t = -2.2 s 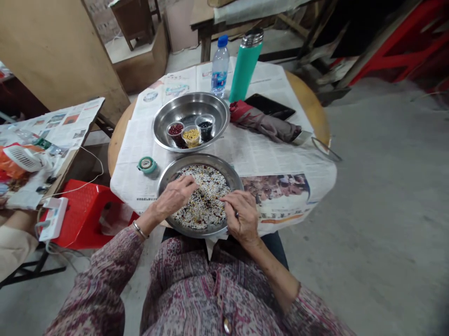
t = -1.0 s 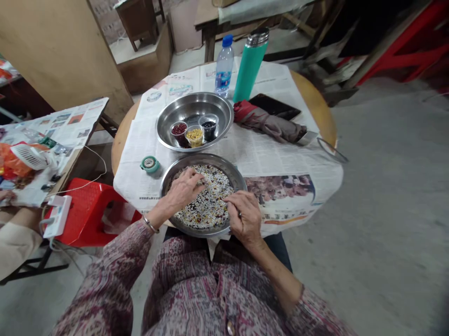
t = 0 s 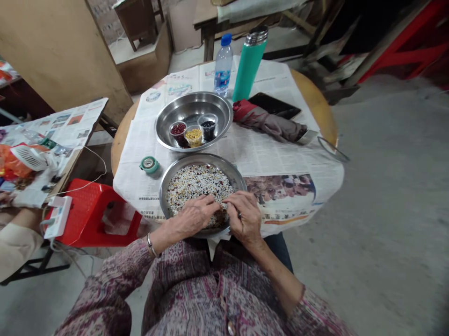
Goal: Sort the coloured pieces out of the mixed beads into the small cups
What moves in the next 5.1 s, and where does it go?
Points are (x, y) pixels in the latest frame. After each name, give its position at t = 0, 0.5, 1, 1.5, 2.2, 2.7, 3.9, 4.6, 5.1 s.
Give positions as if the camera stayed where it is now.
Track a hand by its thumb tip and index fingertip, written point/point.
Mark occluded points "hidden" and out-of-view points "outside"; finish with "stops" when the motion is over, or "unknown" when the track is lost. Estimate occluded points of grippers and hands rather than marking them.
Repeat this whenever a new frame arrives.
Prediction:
left hand: (211, 210)/(217, 212) (196, 217)/(196, 210) (216, 202)/(213, 194) (205, 197)/(206, 196) (199, 188)/(201, 191) (186, 126)/(190, 127) (190, 195)/(194, 192) (192, 191)/(195, 193) (186, 190)/(192, 191)

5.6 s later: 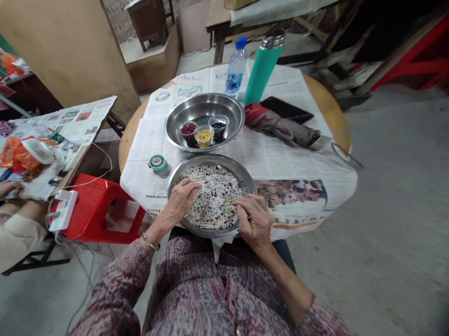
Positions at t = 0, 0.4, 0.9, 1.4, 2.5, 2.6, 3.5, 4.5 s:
left hand: (198, 188)/(202, 188) (199, 181)/(202, 182) (201, 174)/(204, 173) (199, 172)/(202, 171) (181, 174)/(183, 174) (178, 176)/(181, 174) (175, 181)/(181, 176) (176, 180)/(181, 177)
right hand: (239, 207)/(231, 207) (239, 207)/(231, 207) (240, 207)/(232, 207) (239, 207)/(232, 206) (239, 206)/(231, 207) (239, 206)/(231, 207) (223, 195)/(219, 195) (222, 194)/(220, 195)

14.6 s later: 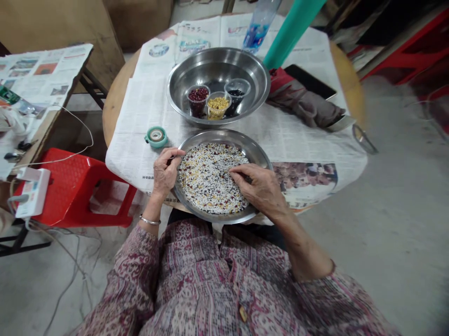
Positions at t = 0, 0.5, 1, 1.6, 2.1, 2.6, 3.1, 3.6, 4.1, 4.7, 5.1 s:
mixed beads: (213, 178) (212, 179) (217, 171) (220, 171) (224, 169) (220, 163) (214, 181) (214, 181) (214, 181) (218, 178) (213, 174)
left hand: (178, 157)/(185, 156) (178, 157)/(184, 156) (178, 156)/(184, 156) (179, 156)/(184, 157) (179, 156)/(184, 156) (178, 157)/(184, 157) (176, 159)/(183, 157) (176, 158)/(182, 157) (180, 157)/(188, 154) (213, 164)/(219, 161) (230, 211)/(236, 213)
right hand: (232, 173)/(226, 174) (230, 180)/(220, 178) (201, 202)/(194, 202) (195, 186)/(191, 188) (191, 173)/(186, 174) (197, 173)/(192, 174) (204, 117)/(198, 117) (247, 127)/(240, 127) (249, 181)/(243, 178) (251, 182)/(245, 181) (251, 183)/(244, 184)

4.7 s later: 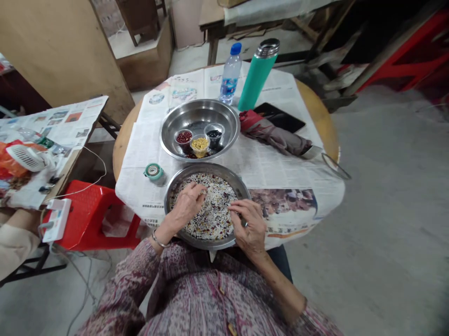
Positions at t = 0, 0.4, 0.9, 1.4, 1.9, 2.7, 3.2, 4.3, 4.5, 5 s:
mixed beads: (208, 206) (204, 202) (208, 205) (204, 197) (206, 203) (208, 205) (204, 199) (208, 207) (206, 201) (206, 205)
left hand: (202, 194)/(207, 192) (217, 238)/(223, 240) (211, 206)/(207, 187) (210, 218)/(214, 219) (201, 233)/(205, 226) (196, 209)/(202, 214) (208, 218)/(219, 214) (195, 215)/(202, 203) (207, 209)/(214, 209) (198, 228)/(202, 230)

